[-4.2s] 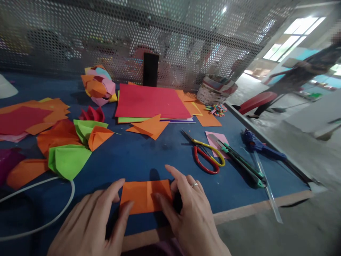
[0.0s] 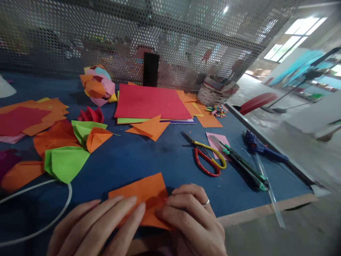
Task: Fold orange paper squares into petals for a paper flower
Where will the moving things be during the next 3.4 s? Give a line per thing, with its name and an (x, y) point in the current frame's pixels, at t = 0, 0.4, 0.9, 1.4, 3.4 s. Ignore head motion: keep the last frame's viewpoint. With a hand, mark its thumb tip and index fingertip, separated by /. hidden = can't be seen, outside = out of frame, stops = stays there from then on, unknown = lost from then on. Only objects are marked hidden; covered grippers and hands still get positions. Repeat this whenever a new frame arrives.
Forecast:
orange paper square: (144, 200) (142, 213) (139, 193) stops
right hand: (167, 206)/(159, 213) (162, 220)/(154, 222) (154, 205)/(151, 207) (159, 213)/(151, 224) (148, 203)/(151, 205)

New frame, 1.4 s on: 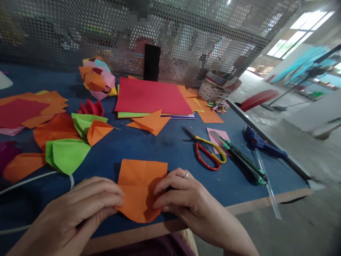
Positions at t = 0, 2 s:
right hand: (160, 203)/(152, 213) (149, 195)/(152, 197)

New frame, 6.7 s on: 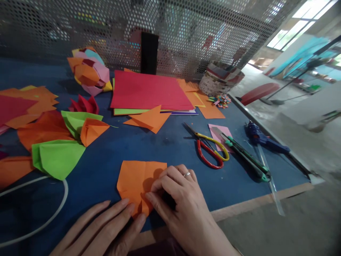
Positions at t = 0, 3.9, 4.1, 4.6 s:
right hand: (148, 191)/(153, 198) (153, 227)/(141, 221) (151, 235)/(139, 226) (150, 228)/(137, 221)

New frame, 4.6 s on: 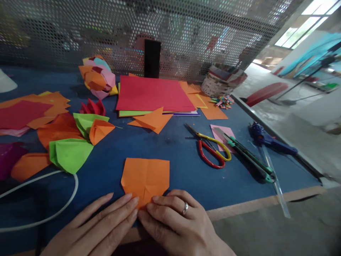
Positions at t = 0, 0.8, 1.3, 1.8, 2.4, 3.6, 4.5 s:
orange paper square: (145, 184) (146, 184) (146, 184) (146, 184) (145, 183) (145, 183) (152, 178)
right hand: (151, 219)/(139, 213) (148, 221)/(139, 214) (151, 230)/(143, 224) (149, 221)/(141, 215) (173, 209)/(160, 195) (145, 233)/(137, 232) (176, 182)/(170, 185)

